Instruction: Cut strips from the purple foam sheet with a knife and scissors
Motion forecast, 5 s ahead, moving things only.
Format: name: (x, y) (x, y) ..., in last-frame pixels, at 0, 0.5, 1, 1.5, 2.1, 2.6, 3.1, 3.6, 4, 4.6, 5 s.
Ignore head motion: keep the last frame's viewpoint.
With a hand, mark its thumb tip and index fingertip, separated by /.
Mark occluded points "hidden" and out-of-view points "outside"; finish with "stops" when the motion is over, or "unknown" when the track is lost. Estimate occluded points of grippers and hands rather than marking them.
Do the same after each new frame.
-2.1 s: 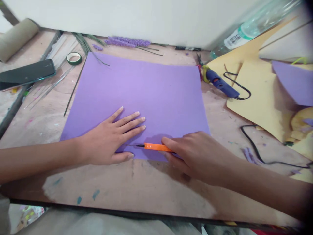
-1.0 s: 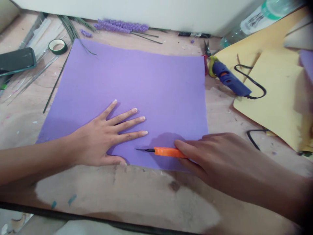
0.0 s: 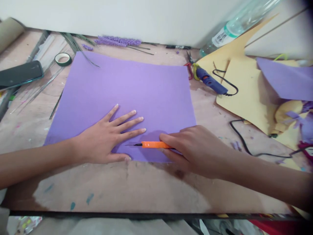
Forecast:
orange utility knife: (153, 145) (148, 145) (142, 146) (154, 148) (151, 148) (144, 146) (140, 145) (150, 146) (149, 150) (143, 147) (147, 146)
right hand: (160, 147)/(167, 149) (157, 146)/(164, 149) (149, 147)/(157, 149) (165, 151)/(169, 153) (160, 147)/(168, 151) (153, 147)/(158, 149) (150, 147)/(154, 148) (160, 147)/(165, 148) (159, 150)/(166, 153) (153, 149)/(159, 152) (157, 148)/(165, 151)

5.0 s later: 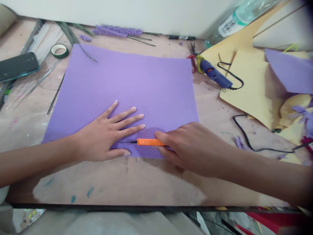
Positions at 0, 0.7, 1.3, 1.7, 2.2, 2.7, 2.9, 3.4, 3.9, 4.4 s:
orange utility knife: (148, 142) (161, 146) (168, 147) (176, 148) (170, 146) (178, 149) (179, 150) (204, 149) (273, 140) (203, 81)
left hand: (130, 153)/(145, 128) (132, 154)/(145, 127) (131, 155)/(145, 127) (133, 151)/(146, 127) (158, 154)/(171, 132) unknown
right hand: (158, 143)/(166, 147) (172, 145)/(180, 150) (181, 149)/(186, 151) (191, 147)/(194, 151) (186, 147)/(192, 151) (193, 148)/(196, 151) (194, 148)/(199, 153) (216, 148)/(212, 149) (287, 151)/(266, 136) (200, 87)/(201, 72)

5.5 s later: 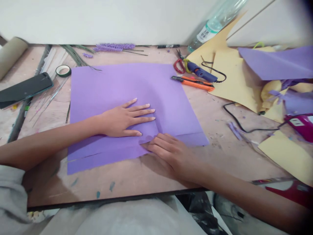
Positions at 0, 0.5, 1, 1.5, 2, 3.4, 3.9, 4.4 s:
large purple foam sheet: (131, 103) (134, 102) (132, 102) (131, 103) (131, 108) hidden (282, 46) (282, 46)
purple foam strip: (139, 149) (138, 182) (155, 143) (134, 148) (139, 148) (153, 138) (134, 80) (139, 85)
scissors with red and yellow handles: (181, 63) (181, 63) (181, 63) (181, 63) (181, 63) (181, 63) (183, 61) (170, 61)
blue hot glue gun: (202, 73) (202, 73) (202, 73) (202, 73) (202, 73) (202, 73) (202, 73) (190, 62)
left hand: (142, 134)/(155, 119) (142, 134)/(156, 118) (147, 136)/(156, 126) (109, 153)/(111, 146) (95, 115)/(91, 107) (97, 136)/(106, 136) (103, 88)/(109, 82) (133, 90)/(142, 80)
right hand: (153, 152)/(142, 148) (151, 184)/(144, 184) (191, 150)/(178, 144) (170, 152)/(158, 139) (167, 103)/(167, 102) unknown

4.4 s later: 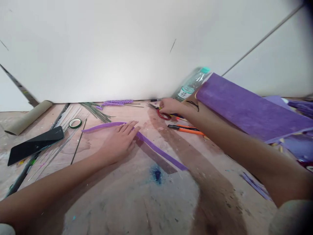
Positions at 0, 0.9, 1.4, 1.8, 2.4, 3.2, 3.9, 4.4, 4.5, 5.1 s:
purple foam strip: (138, 135) (124, 175) (124, 175) (129, 208) (121, 201) (126, 205) stops
scissors with red and yellow handles: (162, 112) (145, 116) (146, 121) (133, 151) (130, 159) (129, 159) (130, 159) (129, 157) (129, 156) (125, 147)
blue hot glue gun: (178, 116) (166, 120) (173, 116) (178, 114) stops
left hand: (133, 140)/(140, 130) (157, 143)/(153, 128) (155, 150)/(151, 138) (138, 202)/(138, 191) (122, 198)/(132, 189) (122, 196)/(130, 189) (121, 197)/(130, 190) (122, 196)/(129, 189) (121, 196)/(129, 188) (121, 195)/(126, 181)
right hand: (156, 110)/(157, 107) (165, 121)/(165, 114) unknown

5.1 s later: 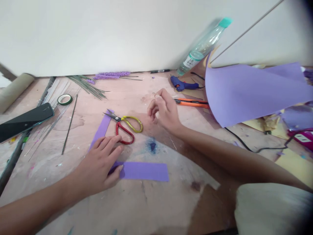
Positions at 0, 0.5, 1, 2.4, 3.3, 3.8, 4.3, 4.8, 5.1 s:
scissors with red and yellow handles: (122, 122) (121, 132) (120, 132) (119, 132) (119, 133) (120, 133) (122, 133) (117, 134) (113, 129)
left hand: (119, 164)/(123, 153) (120, 166)/(123, 163) (119, 161)/(125, 163) (118, 162)/(123, 163) (119, 161)/(122, 163) (118, 162)/(122, 164) (117, 166)/(121, 165) (126, 161)/(120, 152) (134, 145)/(132, 145)
right hand: (154, 94)/(155, 102) (187, 65)/(193, 61) (139, 126)/(142, 126) (140, 126)/(139, 127) (137, 131)/(139, 134) (141, 127)/(142, 130) (146, 126)/(148, 126) (151, 107)/(165, 111) (173, 80)/(179, 90)

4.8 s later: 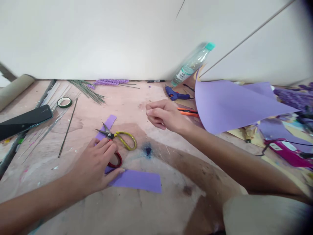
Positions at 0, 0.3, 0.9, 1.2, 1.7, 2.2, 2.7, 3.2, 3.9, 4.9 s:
purple foam strip: (120, 179) (120, 179) (93, 169) (120, 183) (114, 173) (117, 182) (117, 181) (113, 186) stops
scissors with red and yellow handles: (114, 138) (111, 133) (118, 128) (124, 132) (118, 123) (115, 124) (114, 125) (113, 126) (105, 126) (108, 123)
left hand: (122, 165)/(117, 155) (130, 149)/(128, 150) (96, 135)/(102, 147) (110, 153)/(118, 161) (115, 160)/(119, 169) (114, 157)/(120, 164) (115, 155)/(118, 167) (115, 151)/(119, 160) (112, 150)/(117, 158) (108, 158)/(119, 162)
right hand: (147, 114)/(160, 119) (167, 92)/(172, 101) (130, 145)/(127, 143) (126, 139)/(130, 135) (120, 148)/(125, 148) (125, 142)/(125, 148) (127, 148)/(127, 153) (130, 142)/(132, 151) (129, 145)/(129, 152) (126, 143)/(127, 154)

